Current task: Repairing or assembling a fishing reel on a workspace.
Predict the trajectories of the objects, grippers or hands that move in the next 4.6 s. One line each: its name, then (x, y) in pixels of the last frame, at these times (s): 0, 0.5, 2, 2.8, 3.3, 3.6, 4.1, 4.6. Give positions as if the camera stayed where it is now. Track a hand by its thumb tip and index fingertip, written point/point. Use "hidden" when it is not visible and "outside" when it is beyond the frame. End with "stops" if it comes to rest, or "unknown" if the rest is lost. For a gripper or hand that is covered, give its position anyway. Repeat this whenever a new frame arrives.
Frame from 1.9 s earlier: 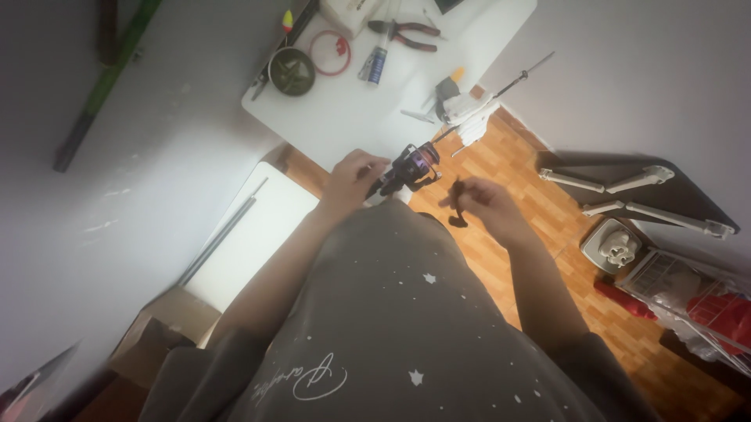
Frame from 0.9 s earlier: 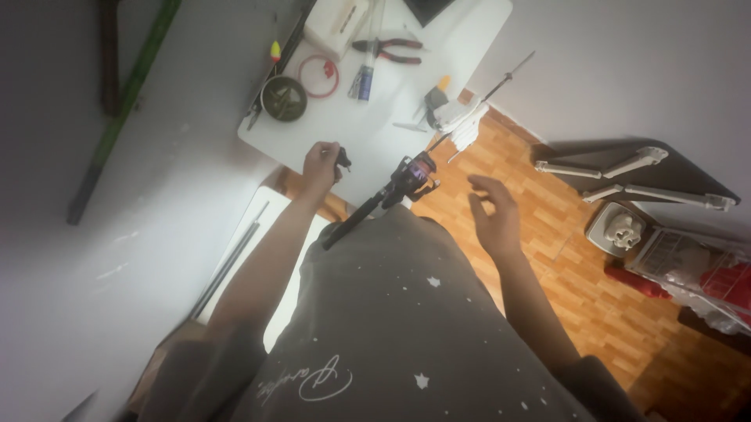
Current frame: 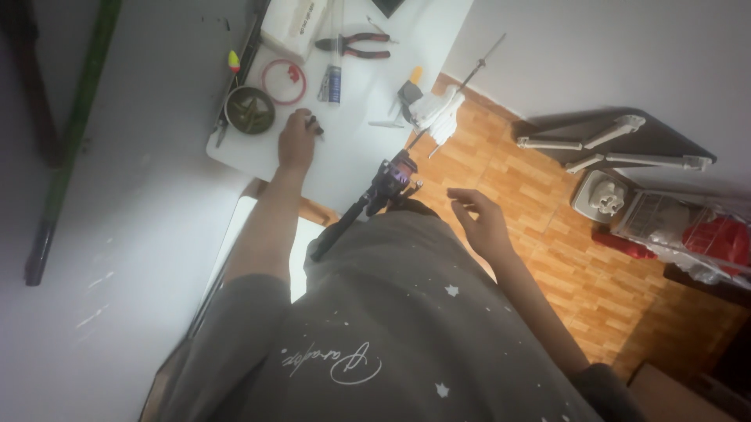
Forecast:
black and purple spinning reel: (397, 179) (397, 179) (396, 186) (410, 178) stops
left hand: (313, 125)/(309, 115) (309, 116)/(302, 111) (333, 138)/(318, 128) (405, 182)/(391, 164) stops
right hand: (456, 202)/(453, 192) (422, 184)/(419, 179) (422, 182)/(414, 178) (426, 181)/(419, 184) (428, 164)/(427, 169) (401, 119)/(411, 118) (402, 67)/(404, 65) (415, 140)/(396, 138)

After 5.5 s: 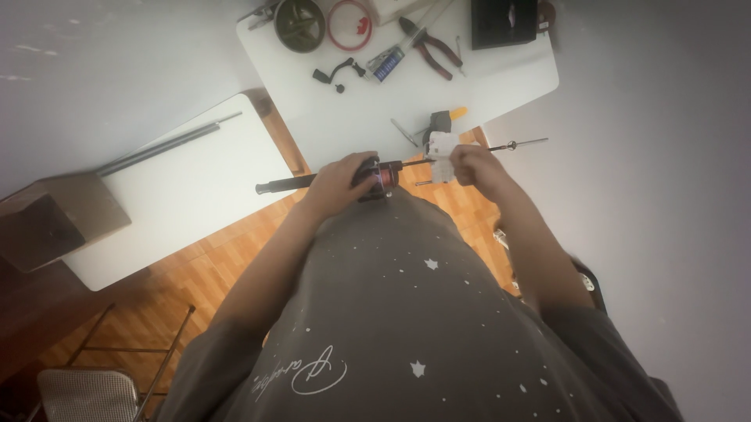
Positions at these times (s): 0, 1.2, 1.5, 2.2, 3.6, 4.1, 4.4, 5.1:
right hand: (461, 165)/(456, 167) (411, 182)/(408, 166) (409, 189)/(404, 191) (393, 139)/(402, 146) (388, 150)/(397, 159) (403, 197)/(406, 203) (400, 156)/(400, 162) (400, 202)/(403, 206)

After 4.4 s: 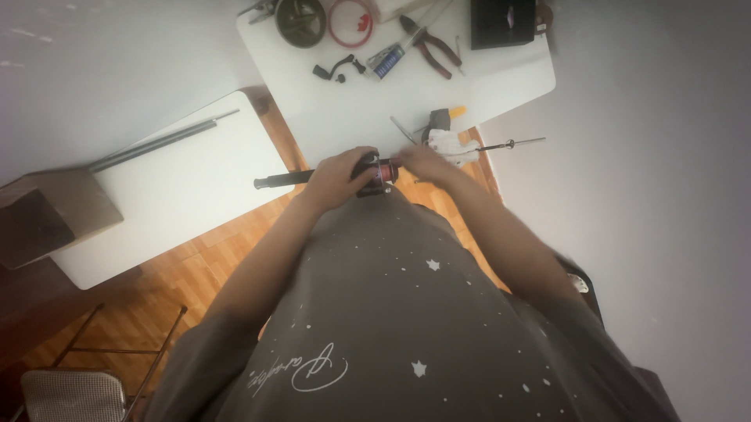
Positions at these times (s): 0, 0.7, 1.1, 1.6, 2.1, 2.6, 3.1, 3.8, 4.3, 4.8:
right hand: (397, 157)/(397, 164) (398, 202)/(400, 207) (391, 161)/(390, 166) (385, 167)/(392, 172) (399, 203)/(401, 210) (390, 153)/(394, 162) (386, 186)/(397, 191) (394, 186)/(400, 203) (393, 147)/(394, 153) (394, 197)/(397, 201)

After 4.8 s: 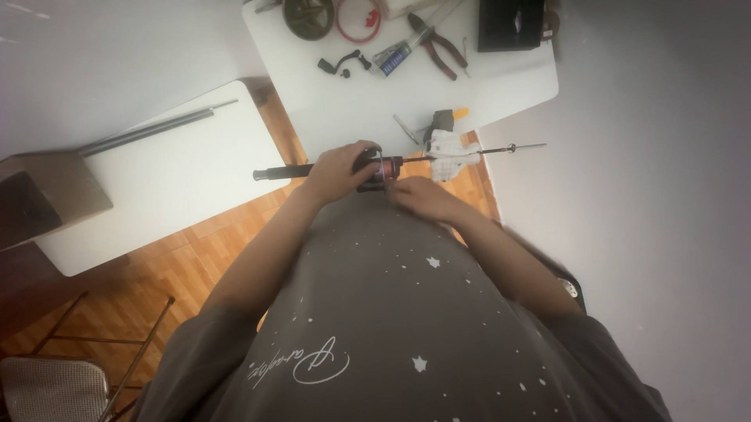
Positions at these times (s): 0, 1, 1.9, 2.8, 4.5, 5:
black and purple spinning reel: (378, 170) (378, 170) (375, 169) (387, 166) (386, 157) (391, 159)
left hand: (375, 167)/(375, 148) (374, 167)/(374, 148) (374, 166)/(373, 148) (367, 183)/(367, 141) (368, 184)/(367, 139) (388, 185)/(377, 134)
right hand: (394, 194)/(398, 199) (390, 151)/(395, 156) (389, 178)/(397, 179) (409, 180)/(413, 170) (415, 186)/(412, 173) unknown

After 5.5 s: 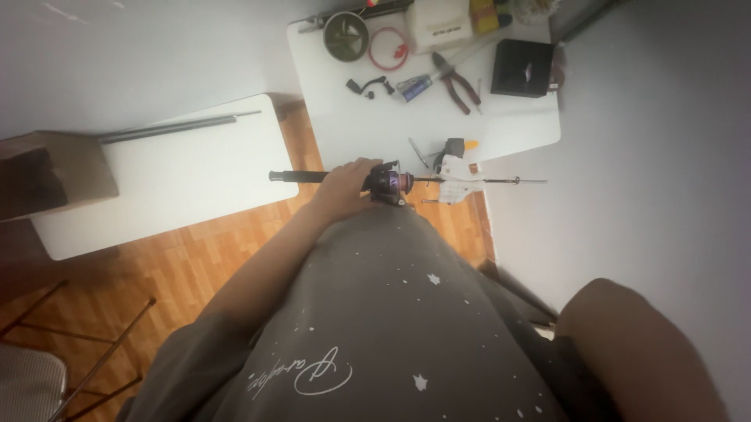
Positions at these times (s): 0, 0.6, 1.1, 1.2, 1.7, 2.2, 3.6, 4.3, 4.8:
left hand: (381, 203)/(381, 162) (387, 197)/(381, 156) (397, 194)/(391, 161) (396, 195)/(389, 165) (395, 194)/(397, 171) stops

